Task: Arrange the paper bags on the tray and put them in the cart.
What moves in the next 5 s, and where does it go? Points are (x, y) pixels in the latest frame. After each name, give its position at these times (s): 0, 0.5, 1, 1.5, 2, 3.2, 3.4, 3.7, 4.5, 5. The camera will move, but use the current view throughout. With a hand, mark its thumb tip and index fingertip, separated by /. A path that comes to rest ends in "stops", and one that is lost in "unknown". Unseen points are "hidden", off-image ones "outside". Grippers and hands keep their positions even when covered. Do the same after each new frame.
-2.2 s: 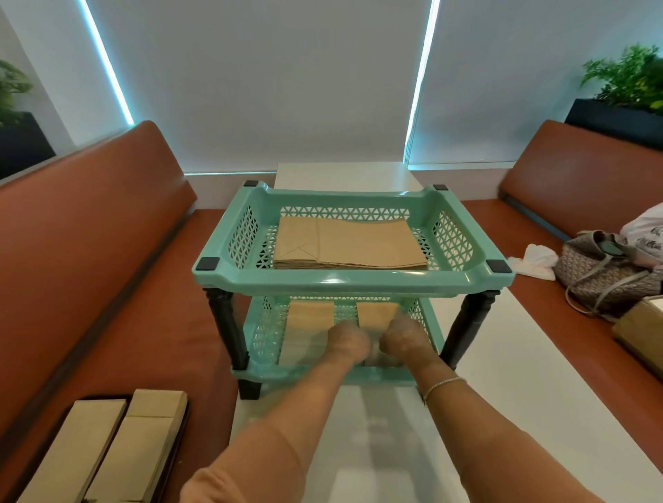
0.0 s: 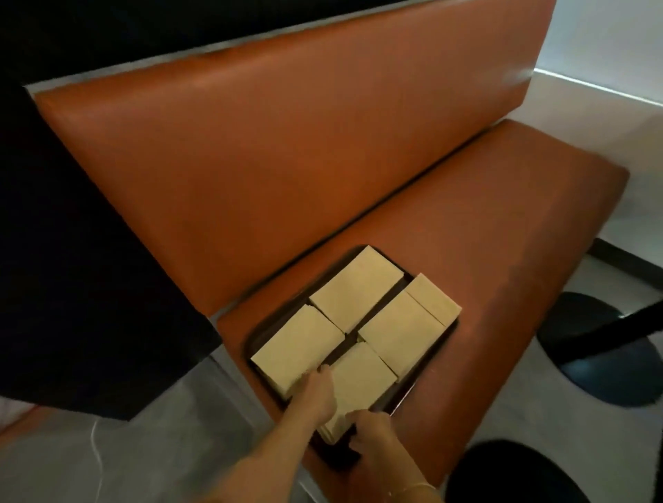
bundle of brown paper bags: (355, 386) (360, 388) (356, 393) (463, 436) outside outside outside outside outside hidden

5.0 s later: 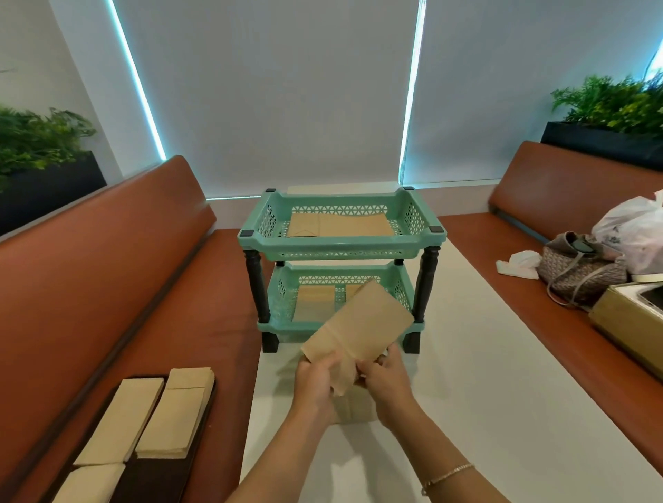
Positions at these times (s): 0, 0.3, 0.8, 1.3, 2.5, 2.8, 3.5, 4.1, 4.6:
bundle of brown paper bags: (358, 330) (347, 347) (360, 292) (365, 299) stops
bundle of brown paper bags: (353, 409) (353, 409) (353, 409) (353, 409) (353, 409) (353, 409) (353, 409) (359, 405) (360, 386)
left hand: (341, 355)/(333, 343) (340, 365)/(333, 343) (355, 300)/(347, 305) (362, 304)/(348, 307) (352, 306)/(351, 308) (352, 305)/(346, 307) (353, 295)/(348, 291) (345, 402)/(307, 379) (344, 384)/(332, 364)
right hand: (350, 363)/(365, 338) (365, 358)/(360, 343) (379, 299)/(376, 302) (379, 303)/(380, 304) (381, 305)/(383, 304) (381, 305)/(382, 305) (382, 297)/(383, 287) (378, 399)/(400, 376) (378, 389)/(396, 359)

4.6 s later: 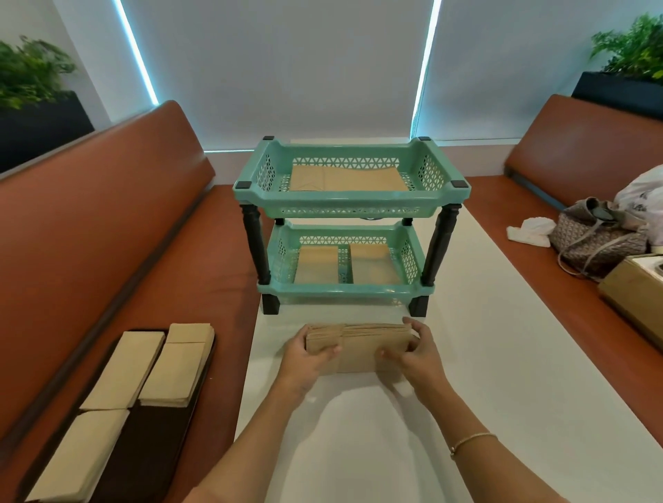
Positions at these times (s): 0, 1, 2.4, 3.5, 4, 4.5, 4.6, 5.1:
bundle of brown paper bags: (359, 348) (361, 348) (360, 324) (363, 348) (350, 289) (322, 251) (319, 253) (318, 256)
left hand: (343, 348)/(331, 327) (335, 345)/(336, 328) (333, 324)/(325, 307) (334, 352)/(332, 332) (334, 267)/(323, 265) (311, 253)/(307, 258) (308, 255)/(307, 259) (309, 267)/(302, 269)
right hand: (378, 354)/(399, 324) (389, 357)/(385, 334) (396, 338)/(399, 307) (391, 357)/(393, 338) (371, 307)/(366, 301) (325, 258)/(325, 270) (323, 254)/(322, 262) (321, 265)/(324, 274)

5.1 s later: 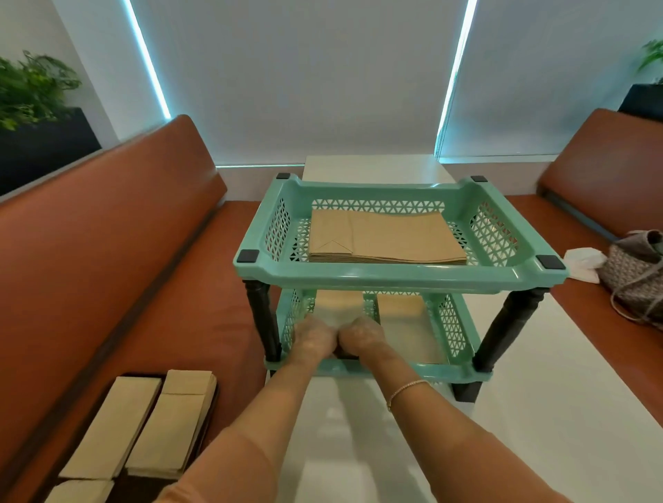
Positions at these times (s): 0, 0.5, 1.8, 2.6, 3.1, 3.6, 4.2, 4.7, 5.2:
bundle of brown paper bags: (80, 493) (80, 493) (80, 493) (80, 493) outside outside outside (227, 454) (391, 441)
left hand: (328, 330)/(319, 329) (321, 321)/(321, 322) (318, 338)/(319, 325) outside outside outside outside (187, 500)/(173, 453) (373, 455)/(359, 418)
right hand: (343, 328)/(346, 337) (344, 334)/(350, 339) (344, 333)/(340, 325) outside/(103, 492) outside outside/(117, 498) outside/(103, 459) (254, 453)/(271, 410) (426, 451)/(440, 422)

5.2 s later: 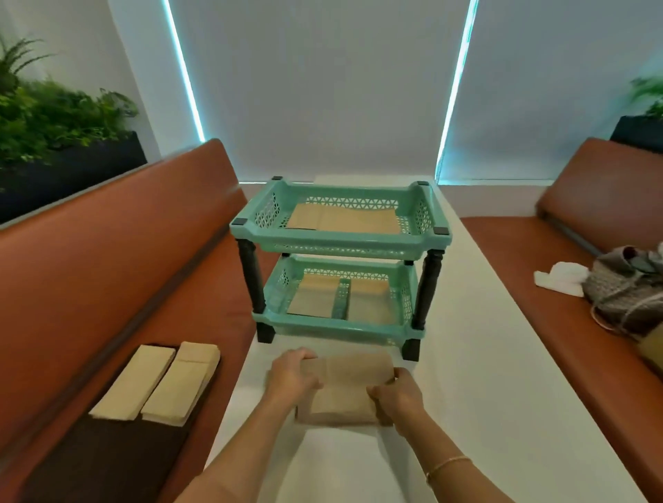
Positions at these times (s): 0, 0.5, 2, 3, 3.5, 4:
bundle of brown paper bags: (347, 386) (352, 390) (344, 413) (354, 413) (360, 440) (348, 410)
left hand: (326, 383)/(319, 358) (322, 374)/(325, 365) (332, 441)/(333, 410) (322, 421)/(315, 400) (332, 440)/(330, 418) (312, 380)/(306, 362)
right hand: (369, 387)/(386, 372) (373, 386)/(403, 362) (359, 443)/(361, 407) (393, 438)/(392, 404) (391, 451)/(388, 410) (373, 414)/(364, 407)

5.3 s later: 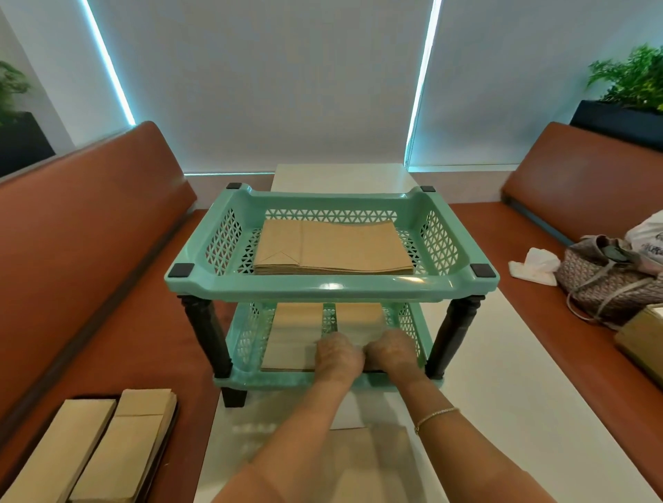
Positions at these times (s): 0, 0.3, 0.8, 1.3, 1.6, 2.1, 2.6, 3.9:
bundle of brown paper bags: (365, 467) (365, 467) (365, 467) (365, 467) (352, 468) (360, 469) outside outside
left hand: (356, 349)/(344, 349) (350, 345)/(341, 349) (351, 339)/(332, 330) (316, 461)/(291, 439) (316, 478)/(295, 460) (318, 479)/(310, 452) outside outside
right hand: (374, 345)/(376, 353) (375, 348)/(380, 349) (376, 342)/(393, 330) (384, 428)/(403, 405) (390, 486)/(411, 454) (391, 486)/(413, 456) outside outside

